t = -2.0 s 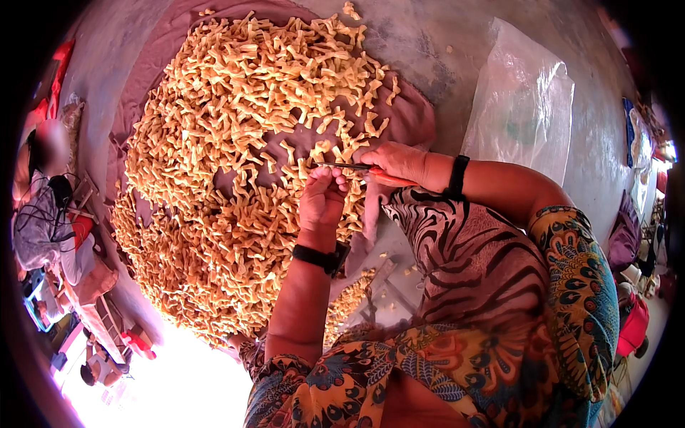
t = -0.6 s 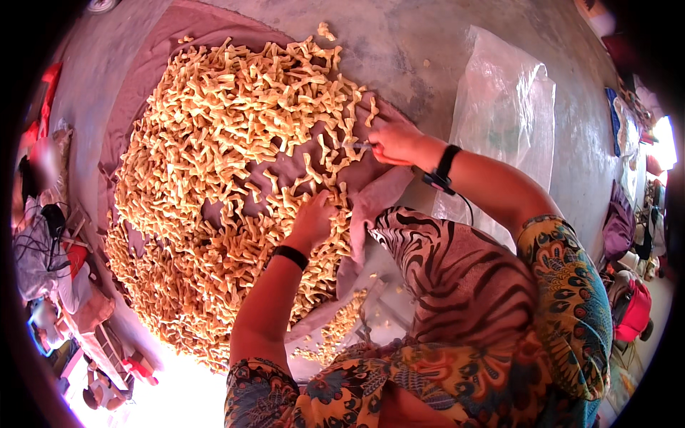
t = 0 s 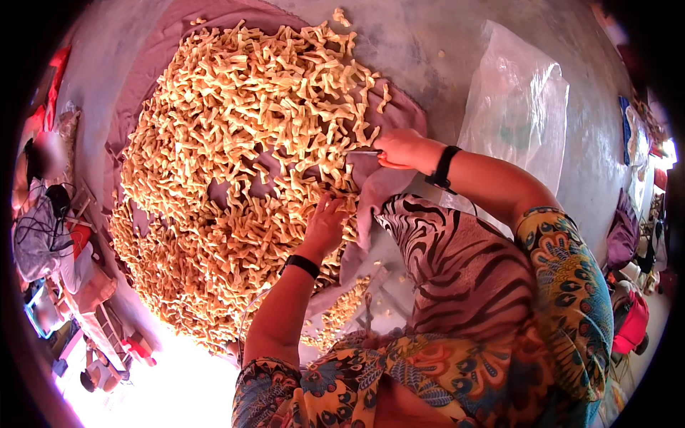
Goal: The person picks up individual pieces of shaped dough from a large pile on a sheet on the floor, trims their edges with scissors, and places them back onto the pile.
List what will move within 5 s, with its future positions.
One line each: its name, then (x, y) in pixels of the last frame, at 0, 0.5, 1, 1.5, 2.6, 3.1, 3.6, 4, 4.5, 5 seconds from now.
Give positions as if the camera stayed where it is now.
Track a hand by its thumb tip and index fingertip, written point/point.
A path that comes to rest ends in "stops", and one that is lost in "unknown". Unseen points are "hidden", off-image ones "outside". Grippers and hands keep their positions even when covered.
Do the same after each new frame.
orange-handled scissors: (378, 153) (388, 125) (380, 133) (377, 137) (368, 160) (362, 177) (362, 177) (372, 180) (392, 166) (379, 157)
bone-shaped dough piece: hidden hidden hidden hidden (306, 168) (303, 161) (324, 153) (330, 165) hidden hidden
left hand: (339, 226)/(348, 218) (320, 167)/(323, 147) (325, 179)/(325, 172) (330, 155)/(327, 154) (290, 173)/(292, 175) (300, 182)/(298, 181) (317, 182)/(314, 182) (325, 185)/(325, 185) (390, 268)/(392, 270) (316, 182)/(306, 183)
right hand: (384, 153)/(386, 151) (389, 134)/(391, 130) (380, 145)/(383, 136) (378, 148)/(379, 138) (366, 175)/(366, 166) (362, 189)/(364, 182) (360, 189)/(364, 182) (371, 191)/(375, 184) (388, 177)/(391, 171) (375, 170)/(378, 164)

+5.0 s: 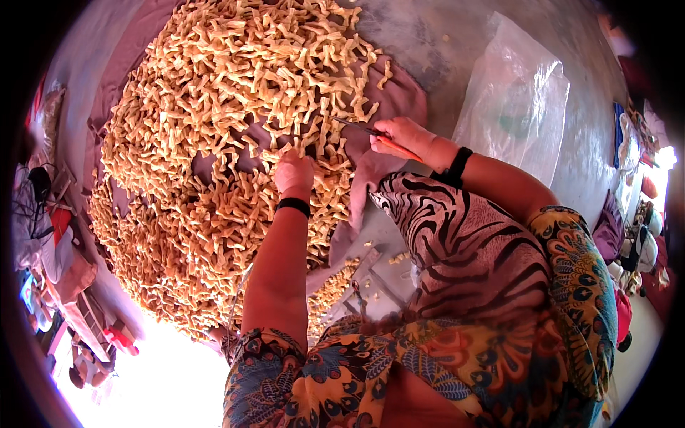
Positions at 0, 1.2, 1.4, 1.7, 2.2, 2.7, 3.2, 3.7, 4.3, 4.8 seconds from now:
orange-handled scissors: (379, 134) (367, 156) (368, 155) (373, 162) (395, 138) (382, 129) (356, 132) (344, 164) (351, 156) (348, 165)
left hand: (308, 158)/(297, 159) (322, 156)/(334, 161) (324, 156)/(336, 162) (332, 169)/(343, 178) (373, 241)/(374, 244) (339, 137)/(326, 144) (340, 171)/(334, 172) (349, 184)/(351, 193) (341, 187)/(347, 201) (347, 175)/(353, 200)
right hand: (374, 147)/(376, 140) (367, 170)/(367, 161) (368, 167)/(370, 160) (377, 170)/(378, 165) (389, 148)/(395, 141) (383, 139)/(387, 131) (352, 151)/(346, 136) (356, 184)/(337, 163) (355, 182)/(344, 173) (353, 177)/(335, 162)

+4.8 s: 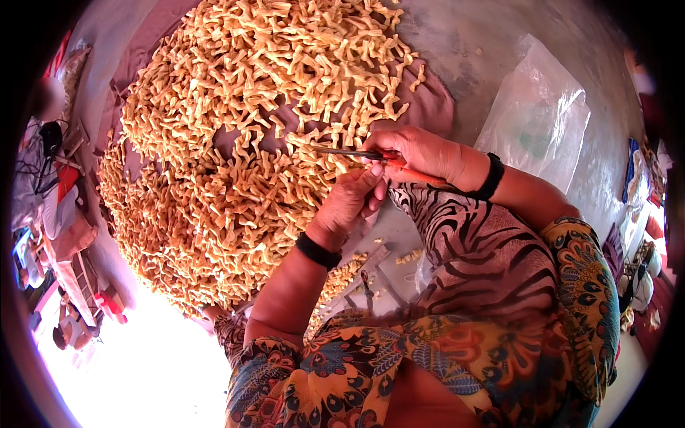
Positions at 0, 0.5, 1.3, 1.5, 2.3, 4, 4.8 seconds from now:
orange-handled scissors: (379, 156) (386, 150) (427, 122) (434, 114) (431, 108) (411, 107) (383, 143)
left hand: (376, 165)/(379, 191) (360, 173)/(364, 199) (295, 203)/(289, 212) (306, 130)/(301, 119) (283, 203)/(291, 194) (291, 129)/(292, 130) (287, 140)/(286, 133)
right hand: (382, 169)/(366, 152) (384, 174)/(373, 163) (421, 126)/(421, 117) (429, 118)/(429, 113) (426, 115)/(431, 110) (408, 121)/(411, 110) (382, 158)/(380, 149)

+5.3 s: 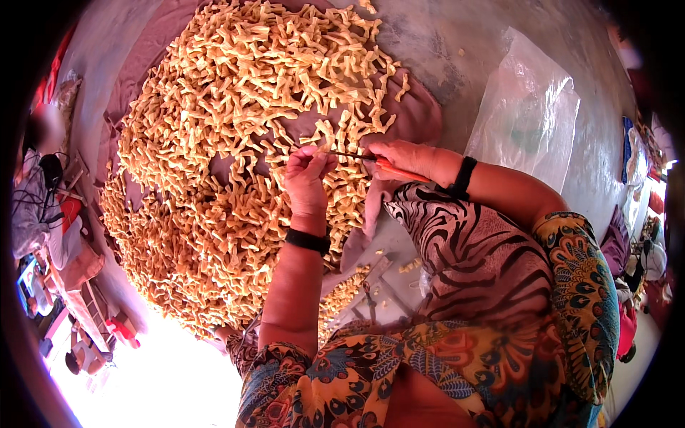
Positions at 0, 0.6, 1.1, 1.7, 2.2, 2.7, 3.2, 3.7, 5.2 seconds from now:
orange-handled scissors: (375, 158) (375, 153) (374, 156) (377, 153) (381, 156) (400, 140) (406, 136) (399, 134) (367, 161)
bone-shaped dough piece: (325, 144) (336, 149) (350, 148) (353, 147) (353, 149) hidden hidden hidden hidden
left hand: (319, 154)/(314, 149) (328, 155)/(330, 154) (336, 154)/(339, 153) (342, 151)/(344, 150) (344, 154)/(346, 153) (388, 227)/(389, 227) (332, 196)/(332, 199) (292, 162)/(297, 157) (298, 158)/(301, 157)
right hand: (379, 174)/(374, 160) (374, 169)/(371, 158) (375, 171)/(375, 159) (379, 163)/(378, 154) (382, 165)/(380, 158) (397, 152)/(398, 148) (400, 149)/(403, 145) (395, 148)/(398, 146) (368, 176)/(367, 164)

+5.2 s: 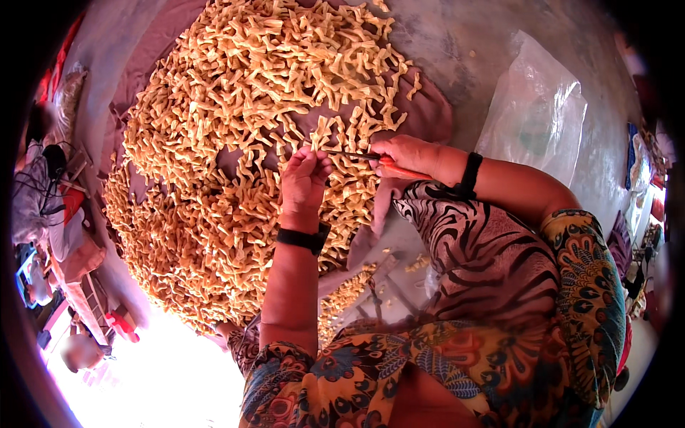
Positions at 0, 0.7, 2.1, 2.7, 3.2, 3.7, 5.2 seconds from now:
orange-handled scissors: (378, 157) (383, 156) (400, 149) (400, 149) (383, 158) stops
bone-shaped dough piece: (319, 135) (341, 138) hidden hidden hidden hidden hidden
bone-shaped dough piece: hidden hidden hidden hidden (294, 151) (320, 139) (338, 135)
left hand: (309, 152)/(312, 152) (334, 153)/(335, 151) (286, 178)/(292, 183) (264, 165)/(263, 167) (299, 168)/(299, 165) (318, 161)/(317, 157) (335, 157)/(331, 155)
right hand: (379, 173)/(379, 161) (384, 173)/(380, 161) (400, 162)/(405, 155) (398, 163)/(400, 155) (382, 171)/(383, 162) (386, 178)/(382, 167) (386, 170)/(386, 163)

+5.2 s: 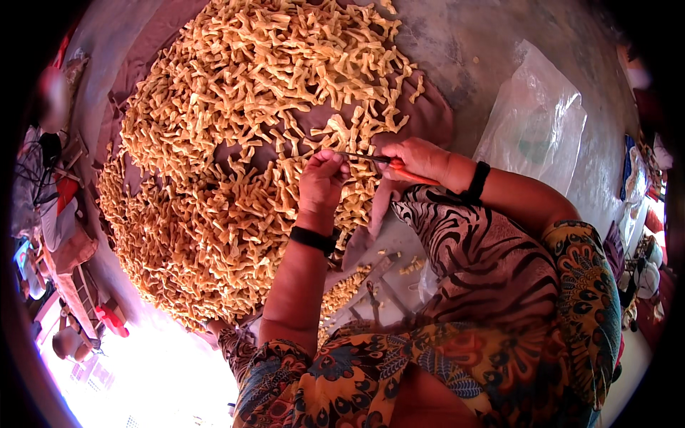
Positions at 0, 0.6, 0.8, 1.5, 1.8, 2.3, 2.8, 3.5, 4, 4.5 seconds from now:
orange-handled scissors: (387, 160) (394, 165) (397, 163) (413, 138) (415, 135) (412, 135) (412, 138) (413, 138) stops
left hand: (336, 156)/(332, 154) (344, 163)/(336, 161) (349, 174)/(343, 170) (310, 152)/(313, 145) (284, 118)/(284, 98) (282, 162)/(283, 161) (284, 126)/(286, 109) (285, 196)/(288, 194) (309, 152)/(309, 152) (295, 161)/(296, 160)
right hand: (387, 172)/(386, 165) (395, 176)/(397, 171) (398, 176)/(399, 170) (409, 148)/(412, 143) (411, 147)/(413, 140) (407, 147)/(410, 142) (406, 150)/(410, 143) (408, 151)/(410, 146) (409, 148)/(412, 142) (413, 149)/(416, 144)

